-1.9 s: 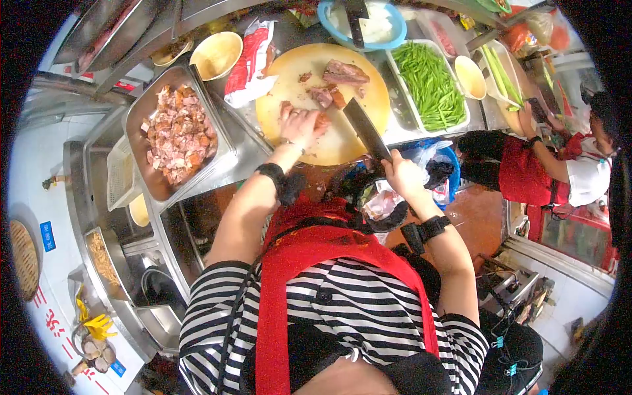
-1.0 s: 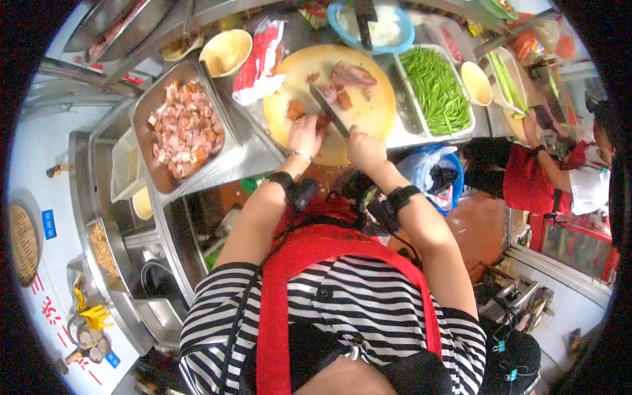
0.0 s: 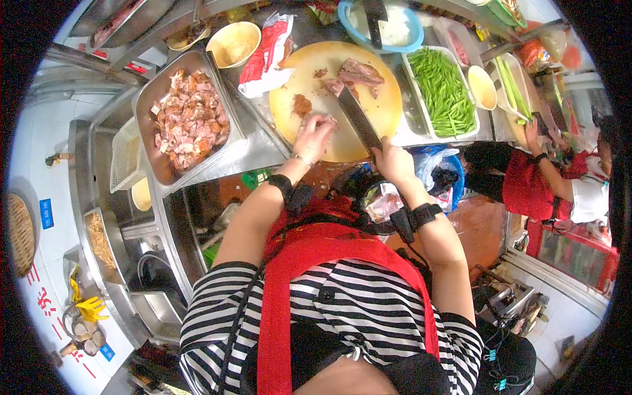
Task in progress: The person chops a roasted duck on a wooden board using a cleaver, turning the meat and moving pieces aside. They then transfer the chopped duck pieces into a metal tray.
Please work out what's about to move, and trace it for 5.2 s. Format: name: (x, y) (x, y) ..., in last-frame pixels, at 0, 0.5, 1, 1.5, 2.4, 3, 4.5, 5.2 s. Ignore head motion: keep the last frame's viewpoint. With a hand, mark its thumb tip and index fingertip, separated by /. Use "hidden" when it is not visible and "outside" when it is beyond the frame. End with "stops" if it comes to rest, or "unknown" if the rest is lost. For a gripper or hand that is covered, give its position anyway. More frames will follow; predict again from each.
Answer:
steel cleaver: (359, 119) (332, 121) (379, 103) (353, 119) (393, 155) (282, 115) (332, 111) (333, 134)
medium roast duck piece: (338, 88) (338, 88) (338, 88) (338, 88) (338, 88) (338, 88) (338, 88) (359, 73)
small roast duck piece: (325, 122) (325, 136) (324, 127) (312, 118) (350, 119) (202, 107) hidden hidden
left hand: (327, 134)/(332, 125) (318, 132)/(313, 126) (320, 117)/(318, 107) (306, 118)/(303, 113) (355, 131)/(349, 108) (243, 84)/(219, 76) (316, 120)/(313, 116) (346, 82)/(342, 73)
right hand: (374, 148)/(385, 147) (360, 151)/(362, 144) (390, 137)/(400, 137) (374, 150)/(384, 148) (397, 176)/(398, 173) (311, 148)/(320, 143) (355, 141)/(360, 137) (350, 161)/(359, 158)

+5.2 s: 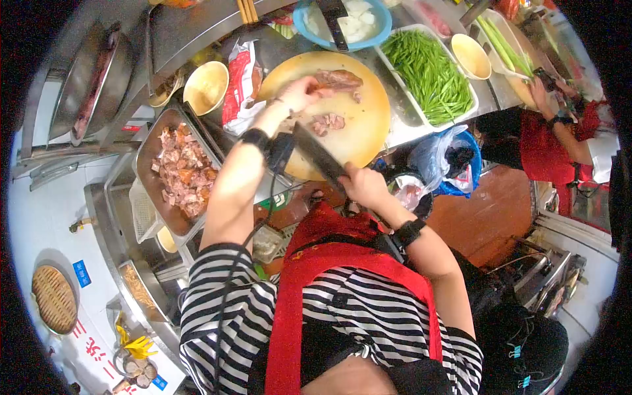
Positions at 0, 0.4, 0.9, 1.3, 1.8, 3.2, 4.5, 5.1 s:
steel cleaver: (320, 156) (338, 123) (311, 131) (353, 128) (349, 138) (338, 146) (313, 104) (300, 77)
large roast duck chunk: (341, 79) (341, 79) (341, 79) (341, 79) (341, 79) (289, 103) (299, 126) (302, 122)
medium roast duck piece: (322, 91) (299, 136) (290, 144) (300, 140) (335, 109) hidden hidden hidden
left hand: (321, 96)/(316, 86) (305, 144)/(296, 135) (292, 150)/(288, 150) (314, 143)/(291, 117) (349, 118)/(335, 102) (287, 115)/(283, 108) (301, 134)/(297, 128) (303, 134)/(296, 127)
right hand: (342, 179)/(352, 173) (360, 152)/(372, 147) (342, 163)/(353, 156) (371, 158)/(380, 151) (354, 160)/(356, 155) (364, 178)/(371, 171) (338, 127)/(344, 117) (324, 116)/(339, 107)

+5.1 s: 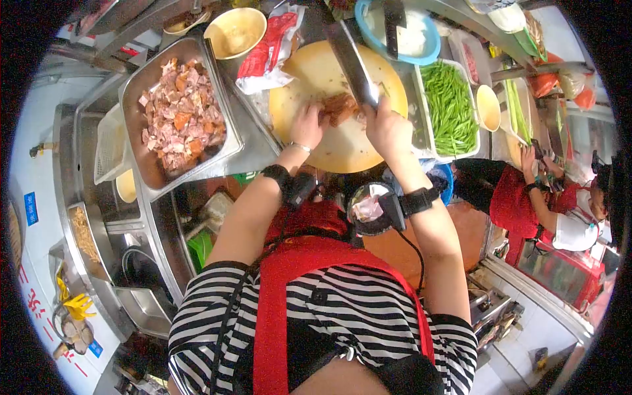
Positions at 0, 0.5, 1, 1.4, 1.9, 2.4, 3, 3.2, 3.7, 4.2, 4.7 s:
steel cleaver: (354, 64) (343, 59) (340, 59) (351, 73) (363, 110) (340, 86) (390, 116) (381, 154) (379, 88) (343, 91) (420, 118)
large roast duck chunk: (339, 108) (331, 105) (331, 105) (331, 105) (335, 110) (326, 114) (338, 108) (355, 107) (331, 122) (329, 122) (352, 98)
left hand: (322, 118)/(319, 109) (313, 120)/(306, 108) (296, 125)/(293, 117) (305, 109)/(306, 96) (336, 126)/(325, 100) (310, 128)/(304, 117) (326, 108)/(328, 93) (350, 108)/(357, 97) (325, 99)/(321, 94) (320, 108)/(314, 101) (370, 108)/(372, 97)
right hand: (361, 111)/(376, 109) (355, 116)/(366, 115) (355, 107)/(367, 107) (363, 113)/(376, 113) (373, 145)/(383, 147) (356, 127)/(368, 120) (398, 154)/(407, 153) (398, 184)/(407, 182) (383, 131)/(394, 136) (355, 129)/(365, 127) (419, 148)/(424, 154)

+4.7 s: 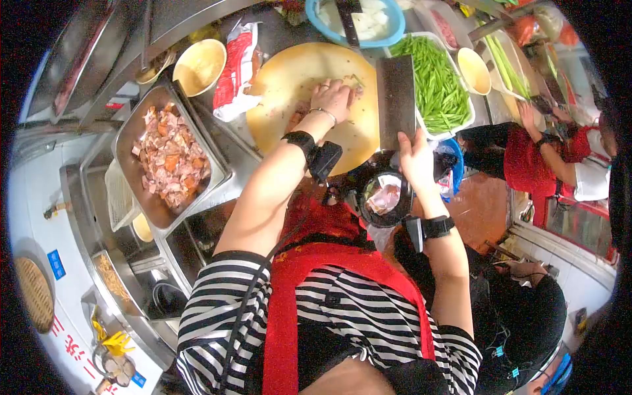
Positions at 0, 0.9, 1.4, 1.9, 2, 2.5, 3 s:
steel cleaver: (396, 102) (386, 104) (362, 117) (351, 122) (364, 130) (344, 130) (235, 107)
large roast duck chunk: (326, 99) (317, 115) (318, 113) (319, 119) (322, 120) (338, 117) (153, 136)
left hand: (346, 105)/(345, 93) (343, 119)/(337, 103) (338, 114)/(337, 99) (322, 136)/(316, 93) (327, 138)/(326, 98) (348, 124)/(335, 104) (163, 134)/(142, 129)
right hand: (402, 134)/(410, 138) (394, 146)/(405, 147) (381, 152)/(385, 145) (371, 154)/(378, 150) (374, 156)/(376, 152) (348, 159)/(346, 155) (268, 142)/(277, 134)

